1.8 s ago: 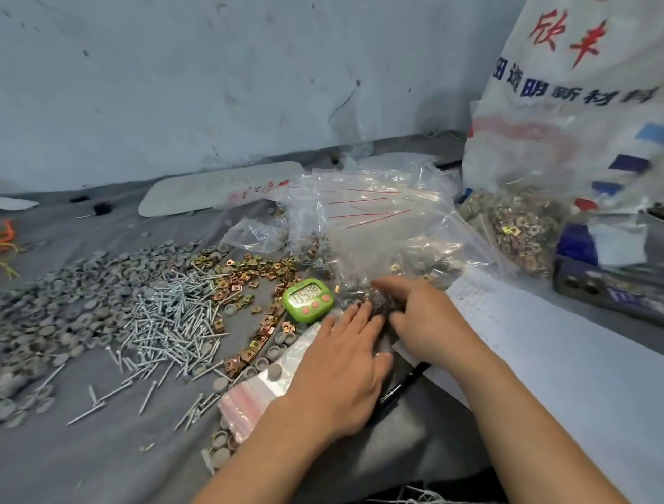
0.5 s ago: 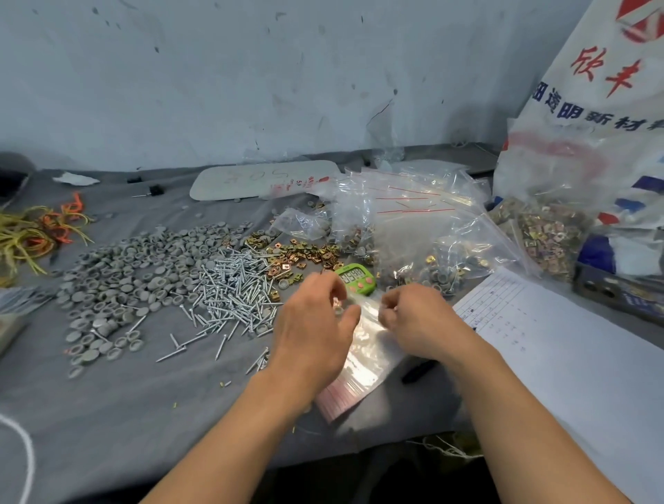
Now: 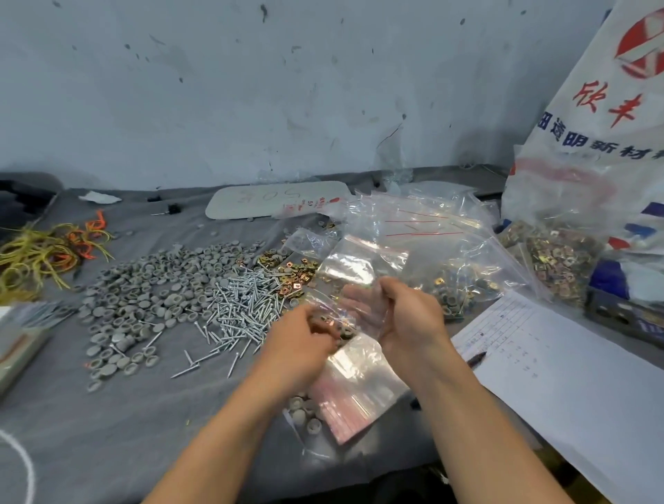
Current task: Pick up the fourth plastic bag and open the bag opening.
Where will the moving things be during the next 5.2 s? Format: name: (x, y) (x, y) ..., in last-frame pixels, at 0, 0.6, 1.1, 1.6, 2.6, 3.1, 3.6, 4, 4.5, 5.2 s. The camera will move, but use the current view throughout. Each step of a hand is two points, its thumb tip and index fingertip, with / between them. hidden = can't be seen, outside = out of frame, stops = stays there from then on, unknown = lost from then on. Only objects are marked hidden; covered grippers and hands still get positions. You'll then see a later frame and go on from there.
small clear zip bag: (356, 281) (254, 345) (226, 284) (255, 338) (244, 337) (233, 325) (224, 312) (234, 339) (231, 324) (227, 305)
left hand: (327, 344)/(337, 322) (239, 339)/(245, 328) (226, 321)/(226, 323) (268, 340)/(249, 344) (274, 381)/(257, 372) (238, 352)/(243, 350) (232, 328)/(227, 340) (250, 337)/(241, 344) (216, 313)/(197, 320) (225, 318)/(214, 321)
right hand: (376, 283)/(372, 288) (276, 332)/(280, 333) (212, 311)/(221, 319) (257, 311)/(265, 335) (259, 356)/(255, 361) (248, 344)/(246, 351) (237, 333)/(227, 347) (245, 319)/(242, 348) (246, 315)/(259, 344) (234, 326)/(217, 326)

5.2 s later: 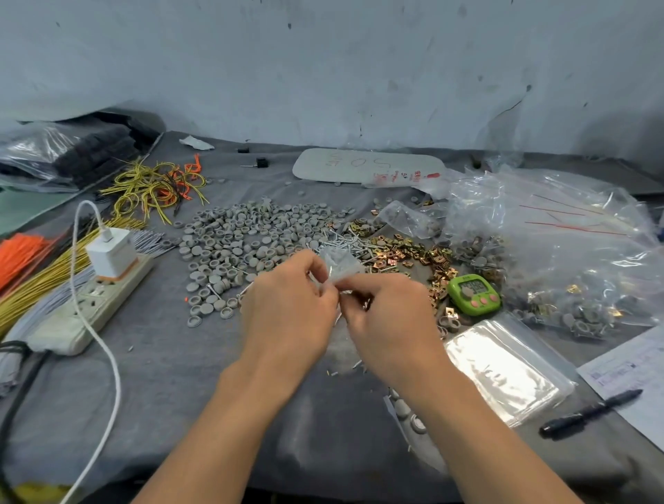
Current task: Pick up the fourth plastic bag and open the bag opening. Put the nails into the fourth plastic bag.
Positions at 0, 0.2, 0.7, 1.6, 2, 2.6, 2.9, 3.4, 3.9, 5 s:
small clear zip bag: (338, 268) (334, 271) (290, 266) (237, 277) (192, 261) (222, 290) (269, 283) (241, 251) (197, 256) (164, 250)
left hand: (332, 282)/(324, 283) (346, 282)/(338, 278) (316, 327)/(326, 297) (288, 346)/(324, 275) (204, 285)/(182, 242) (223, 302)/(230, 267) (272, 296)/(272, 261) (268, 270)/(254, 247) (223, 241)/(217, 227) (193, 254)/(166, 238)
right hand: (342, 292)/(326, 288) (341, 315)/(326, 306) (308, 298)/(300, 292) (284, 328)/(265, 311) (268, 299)/(247, 291) (263, 308)/(271, 306) (278, 276)/(281, 256) (304, 259)/(286, 250) (275, 313)/(266, 313) (256, 289)/(232, 284)

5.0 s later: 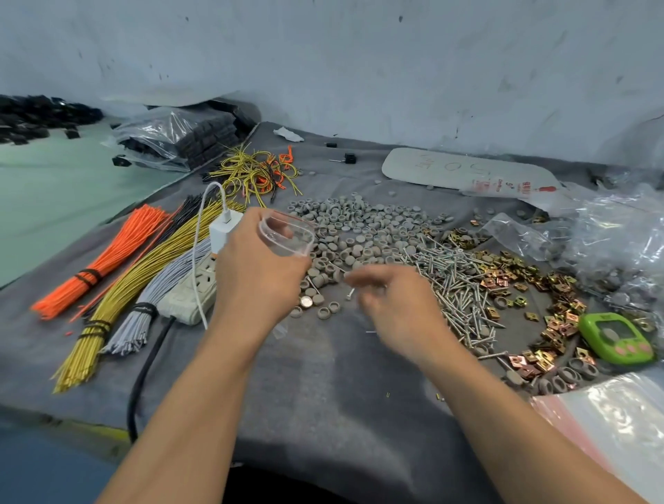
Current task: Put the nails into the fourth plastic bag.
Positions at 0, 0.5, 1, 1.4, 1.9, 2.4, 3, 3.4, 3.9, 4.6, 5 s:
small clear zip bag: (287, 239) (321, 284) (346, 287) (286, 247) (311, 275) (355, 288) (318, 257) (312, 267) (344, 274) (320, 250) (284, 241)
left hand: (312, 246)/(291, 227) (328, 304)/(326, 269) (353, 310)/(347, 281) (305, 257)/(288, 238) (317, 294)/(308, 267) (360, 312)/(358, 285) (309, 273)/(310, 246) (303, 276)/(300, 261) (344, 291)/(340, 269) (325, 264)/(315, 248) (292, 251)/(282, 235)
right hand: (361, 290)/(339, 281) (371, 327)/(355, 321) (344, 288)/(335, 274) (343, 316)/(319, 301) (361, 319)/(361, 330) (354, 287)/(341, 290) (338, 319)/(308, 305) (347, 321)/(330, 323) (361, 271)/(349, 271) (365, 251)/(352, 243) (326, 331)/(288, 299)

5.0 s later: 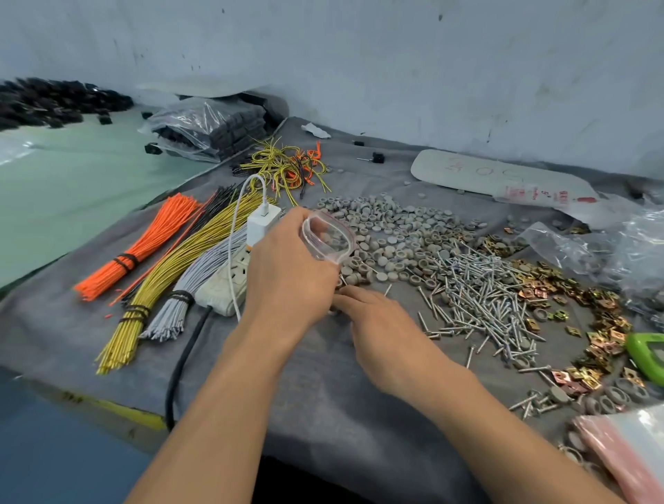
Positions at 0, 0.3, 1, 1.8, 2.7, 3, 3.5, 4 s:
small clear zip bag: (328, 238) (329, 244) (391, 275) (346, 242) (380, 257) (397, 271) (458, 298) (423, 254)
left hand: (335, 248)/(327, 231) (332, 253)/(328, 239) (409, 301)/(401, 276) (351, 258)/(348, 245) (380, 269)/(380, 251) (398, 285)/(400, 266) (475, 332)/(460, 292) (439, 278)/(427, 255)
right hand: (361, 331)/(322, 296) (368, 330)/(349, 320) (383, 271)/(378, 269) (409, 288)/(408, 262) (487, 305)/(483, 309) (507, 288)/(492, 283) (448, 278)/(440, 277) (491, 347)/(490, 325)

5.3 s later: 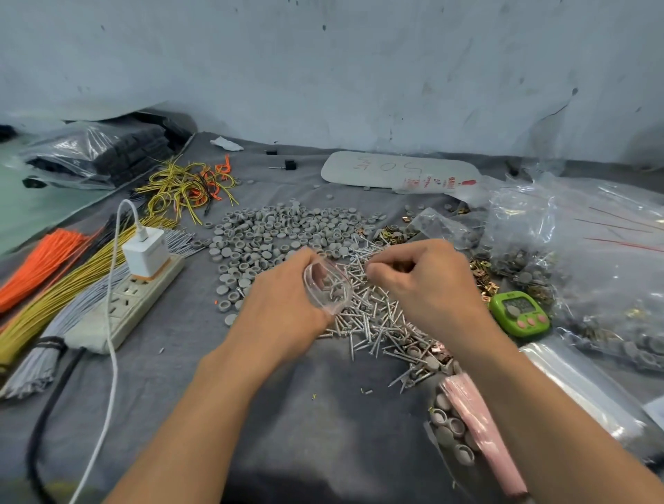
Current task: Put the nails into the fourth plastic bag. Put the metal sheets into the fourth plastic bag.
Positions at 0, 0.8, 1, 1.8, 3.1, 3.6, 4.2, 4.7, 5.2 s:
small clear zip bag: (328, 286) (330, 290) (338, 291) (324, 281) (325, 279) (328, 281) (342, 291) (333, 274) (341, 284)
left hand: (345, 302)/(323, 282) (339, 310)/(326, 290) (351, 305)/(332, 286) (339, 301)/(322, 278) (343, 299)/(327, 271) (342, 297)/(323, 276) (356, 312)/(344, 278) (348, 292)/(333, 270) (356, 303)/(339, 280)
right hand: (365, 265)/(364, 268) (394, 279)/(397, 287) (372, 259)/(374, 264) (401, 330)/(394, 333) (371, 338)/(367, 330) (375, 326)/(385, 331) (350, 282)/(349, 287) (381, 315)/(376, 317) (395, 270)/(398, 279)

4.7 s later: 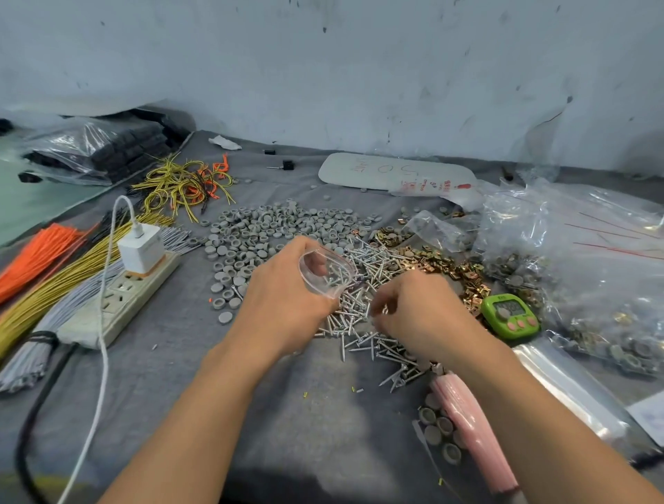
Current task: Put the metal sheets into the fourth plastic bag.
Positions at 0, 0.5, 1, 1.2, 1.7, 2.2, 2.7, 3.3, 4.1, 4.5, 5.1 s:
small clear zip bag: (327, 273) (335, 283) (345, 285) (350, 281) (377, 288) (391, 296) (389, 295) (394, 301) (378, 286) (384, 289) (386, 293)
small brass metal sheet: hidden hidden hidden hidden (430, 352) (447, 313) (440, 304) hidden hidden hidden hidden
left hand: (341, 291)/(327, 269) (350, 302)/(333, 279) (362, 306)/(349, 275) (364, 302)/(351, 273) (391, 310)/(377, 278) (404, 319)/(393, 286) (404, 315)/(388, 284) (408, 320)/(397, 286) (391, 310)/(380, 284) (400, 313)/(386, 288) (399, 316)/(387, 286)
right hand: (374, 315)/(369, 317) (388, 271)/(391, 279) (350, 262)/(347, 269) (416, 264)/(411, 270) (438, 343)/(437, 346) (447, 312)/(452, 312) (439, 327)/(428, 300) (416, 326)/(408, 300) (436, 344)/(434, 348) (439, 341)/(428, 344) (456, 318)/(444, 318)

